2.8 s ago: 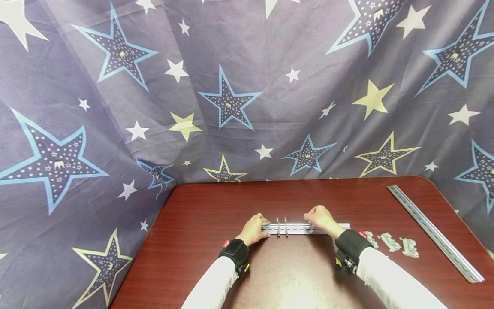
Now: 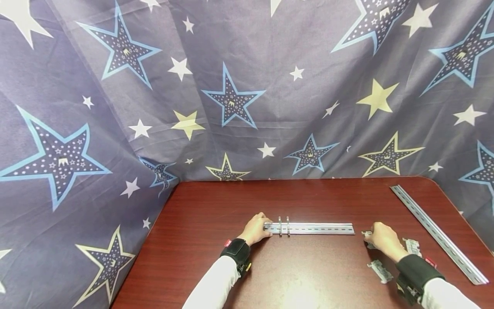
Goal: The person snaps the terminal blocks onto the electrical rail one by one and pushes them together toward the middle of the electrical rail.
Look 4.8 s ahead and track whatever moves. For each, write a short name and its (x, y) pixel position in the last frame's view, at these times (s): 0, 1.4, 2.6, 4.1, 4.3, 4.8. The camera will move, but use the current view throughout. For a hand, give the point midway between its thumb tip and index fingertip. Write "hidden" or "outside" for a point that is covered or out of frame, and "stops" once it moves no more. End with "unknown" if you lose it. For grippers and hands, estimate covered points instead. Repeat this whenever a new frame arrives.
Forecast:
grey terminal block: (369, 239) (367, 237) (358, 226) (315, 219) (311, 220) (304, 223)
right hand: (359, 237) (358, 235) (350, 224) (308, 215) (305, 217) (297, 220)

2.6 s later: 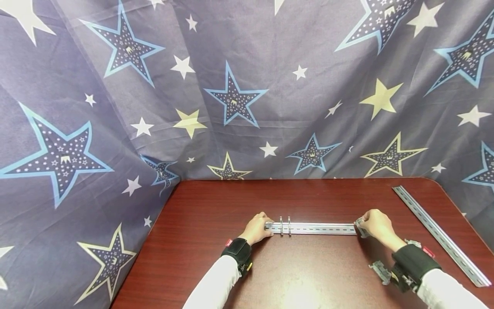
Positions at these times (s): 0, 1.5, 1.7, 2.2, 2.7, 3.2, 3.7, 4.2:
grey terminal block: (360, 227) (317, 219) (313, 220) (305, 224) (302, 226) (300, 227) stops
right hand: (352, 225) (310, 215) (306, 217) (299, 220) (295, 223) (293, 223) (292, 222) (289, 219)

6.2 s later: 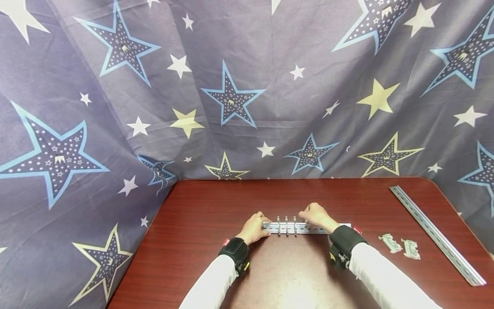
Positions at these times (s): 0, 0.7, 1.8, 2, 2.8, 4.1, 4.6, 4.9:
left hand: (261, 228) (261, 228) (261, 228) (261, 228) (261, 227) (285, 218) (287, 222) (287, 223)
right hand: (292, 216) (306, 214) (326, 225) (326, 226) (325, 230) stops

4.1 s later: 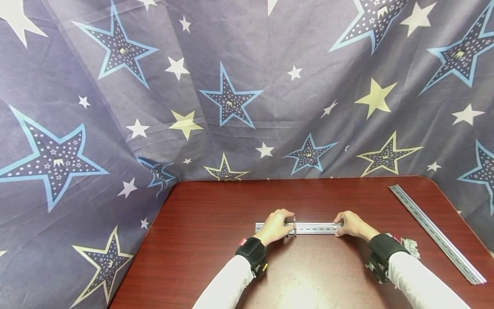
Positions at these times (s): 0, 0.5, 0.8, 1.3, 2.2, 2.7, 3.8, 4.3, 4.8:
grey terminal block: (295, 227) (295, 226) (295, 226) (296, 227) (302, 227) (306, 226) (311, 226) stops
left hand: (284, 219) (286, 222) (286, 223) (286, 223) (293, 224) (297, 224) (301, 223) (292, 221) (282, 219)

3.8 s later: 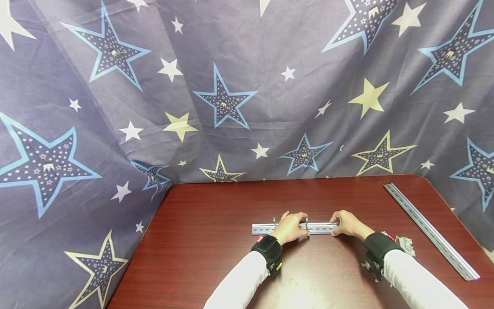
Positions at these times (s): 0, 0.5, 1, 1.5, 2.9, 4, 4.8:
grey terminal block: hidden hidden (283, 227) (283, 227) (291, 226) (293, 227) (301, 226)
left hand: (298, 224) (288, 222) (279, 220) (276, 223) (282, 225) (285, 225) (293, 224)

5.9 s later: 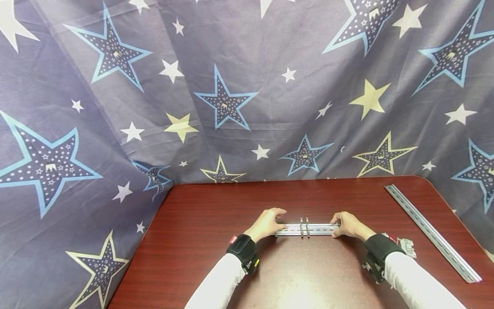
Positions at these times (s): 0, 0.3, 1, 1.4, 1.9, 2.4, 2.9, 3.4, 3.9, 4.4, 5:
grey terminal block: (275, 227) (275, 227) (276, 227) (275, 227) (281, 227) (289, 228) (295, 227) (297, 227) stops
left hand: (277, 219) (270, 218) (267, 223) (267, 226) (272, 226) (280, 226) (286, 226) (289, 226) (291, 226) unknown

